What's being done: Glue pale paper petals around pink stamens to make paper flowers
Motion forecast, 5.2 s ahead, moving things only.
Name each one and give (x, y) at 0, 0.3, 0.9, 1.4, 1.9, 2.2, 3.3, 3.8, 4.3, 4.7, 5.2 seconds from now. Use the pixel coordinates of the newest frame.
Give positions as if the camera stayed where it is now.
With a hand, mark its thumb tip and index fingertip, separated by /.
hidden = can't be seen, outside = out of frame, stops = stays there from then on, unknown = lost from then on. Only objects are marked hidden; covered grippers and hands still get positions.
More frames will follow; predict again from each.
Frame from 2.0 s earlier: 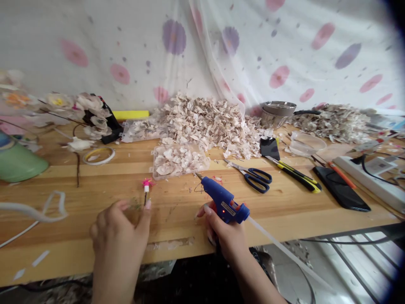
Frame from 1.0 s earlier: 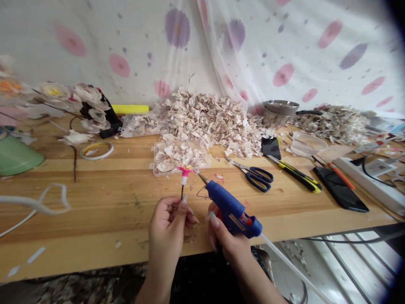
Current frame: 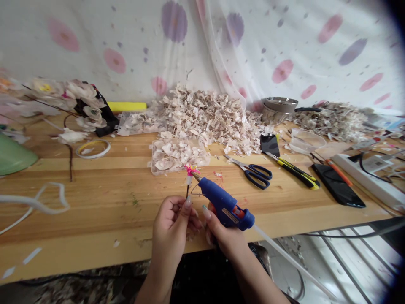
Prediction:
blue hot glue gun: (224, 205) (224, 205) (223, 205) (223, 205) (224, 205) (224, 204) (175, 187) (112, 153) (115, 158) stops
pink stamen cluster on a stem: (189, 179) (190, 179) (190, 179) (190, 178) (190, 179) (190, 179) (83, 182) (61, 195) (82, 178) (174, 109) (179, 129)
left hand: (194, 198)/(188, 205) (194, 199)/(189, 205) (195, 198)/(188, 204) (195, 197)/(188, 204) (194, 198)/(188, 204) (193, 198)/(188, 204) (102, 201)/(98, 209) (77, 222)/(79, 231) (97, 206)/(98, 213) (170, 135)/(165, 142) (175, 147)/(173, 151)
right hand: (201, 208)/(207, 224) (202, 207)/(208, 225) (199, 206)/(209, 225) (199, 206)/(209, 225) (198, 206)/(208, 226) (199, 207)/(209, 227) (164, 195)/(168, 197) (102, 158)/(115, 160) (117, 179)/(123, 166) (212, 142)/(210, 144) (197, 148)/(198, 145)

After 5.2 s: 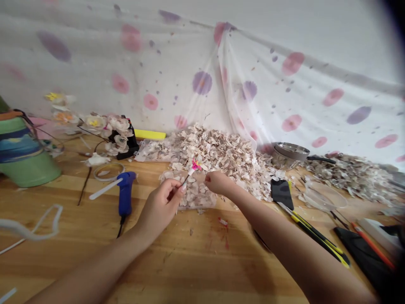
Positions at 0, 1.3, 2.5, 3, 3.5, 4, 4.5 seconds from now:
pink stamen cluster on a stem: (192, 171) (184, 171) (187, 175) (190, 179) (201, 196) (202, 198) (203, 201)
pale paper petal: hidden (202, 192) (192, 198) (211, 183) (209, 188) (207, 194) (208, 196)
left hand: (184, 188)/(182, 191) (184, 184)/(179, 194) (193, 192)/(187, 203) (190, 192)/(191, 203) (201, 207)/(197, 220) (201, 209)/(198, 223) (199, 212)/(198, 227)
right hand: (204, 185)/(206, 182) (200, 195)/(203, 194) (194, 198)/(194, 209) (211, 182)/(213, 187) (212, 187)/(217, 192) (208, 194)/(213, 198) (210, 195)/(214, 198)

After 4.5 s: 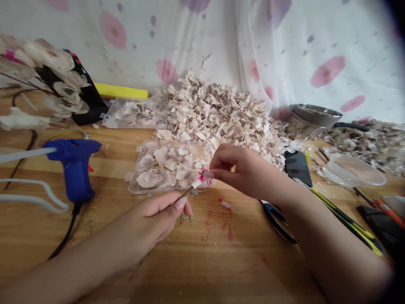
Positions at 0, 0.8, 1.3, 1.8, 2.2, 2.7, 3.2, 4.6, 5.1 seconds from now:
pink stamen cluster on a stem: (197, 182) (196, 182) (174, 151) (172, 153) (172, 154) (170, 153) (173, 154) (171, 151) (171, 149)
pale paper petal: (205, 174) (204, 172) (185, 136) (186, 139) (186, 140) (184, 139) (187, 141) (181, 136) (178, 132)
left hand: (190, 202)/(189, 218) (191, 199)/(191, 216) (167, 173)/(176, 199) (167, 179)/(167, 212) (168, 183)/(167, 216) (177, 183)/(174, 207) (180, 183)/(180, 205) (163, 177)/(167, 212) (165, 176)/(170, 204)
right hand: (207, 173)/(214, 177) (207, 170)/(215, 173) (214, 163)/(202, 163) (188, 200)/(180, 153) (185, 202)/(180, 153) (185, 209)/(179, 153) (182, 208)/(179, 153) (186, 210)/(180, 158) (193, 203)/(191, 207)

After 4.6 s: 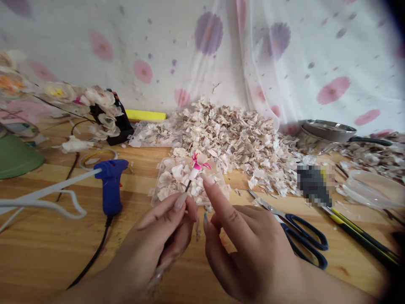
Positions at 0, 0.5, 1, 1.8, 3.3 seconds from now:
pink stamen cluster on a stem: (194, 173) (194, 172) (193, 171) (198, 175) (200, 209)
pale paper petal: (202, 160) (200, 157) (197, 157) (208, 165) (193, 221)
left hand: (189, 196)/(191, 228) (190, 195)/(194, 221) (182, 195)/(193, 212) (196, 198)/(199, 224) (201, 235)/(206, 257)
right hand: (209, 227)/(205, 182) (214, 221)/(213, 224) (220, 200)/(203, 182) (215, 209)/(206, 173) (225, 266)/(222, 239)

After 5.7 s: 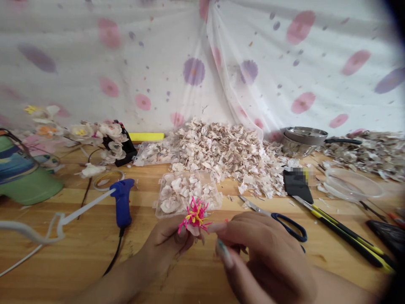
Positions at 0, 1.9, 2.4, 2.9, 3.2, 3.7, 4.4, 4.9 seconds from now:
pink stamen cluster on a stem: (194, 220) hidden hidden (166, 176) (170, 178) (170, 181) (171, 201) (178, 221)

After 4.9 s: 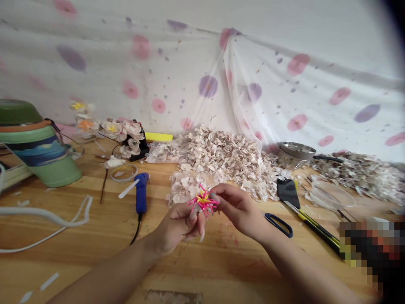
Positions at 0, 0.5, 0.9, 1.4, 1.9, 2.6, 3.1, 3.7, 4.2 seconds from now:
pink stamen cluster on a stem: (202, 203) (194, 175) (235, 232) (196, 180) (195, 179) (185, 176) (194, 179) (226, 230) (223, 233)
pale paper petal: hidden hidden hidden hidden hidden (210, 188) (205, 205) (258, 166) hidden
left hand: (199, 214)/(199, 236) (191, 190)/(197, 205) (224, 244)/(220, 272) (198, 194)/(198, 210) (199, 192)/(197, 206) (197, 186)/(193, 202) (205, 206)/(193, 204) (204, 230)/(208, 238) (212, 220)/(211, 224)
right hand: (212, 197)/(208, 200) (216, 193)/(217, 197) (183, 221)/(175, 217) (219, 188)/(217, 192) (213, 193)/(213, 195) (210, 187)/(212, 190) (208, 203)/(210, 204) (259, 166)/(262, 169) (244, 182)/(247, 185)

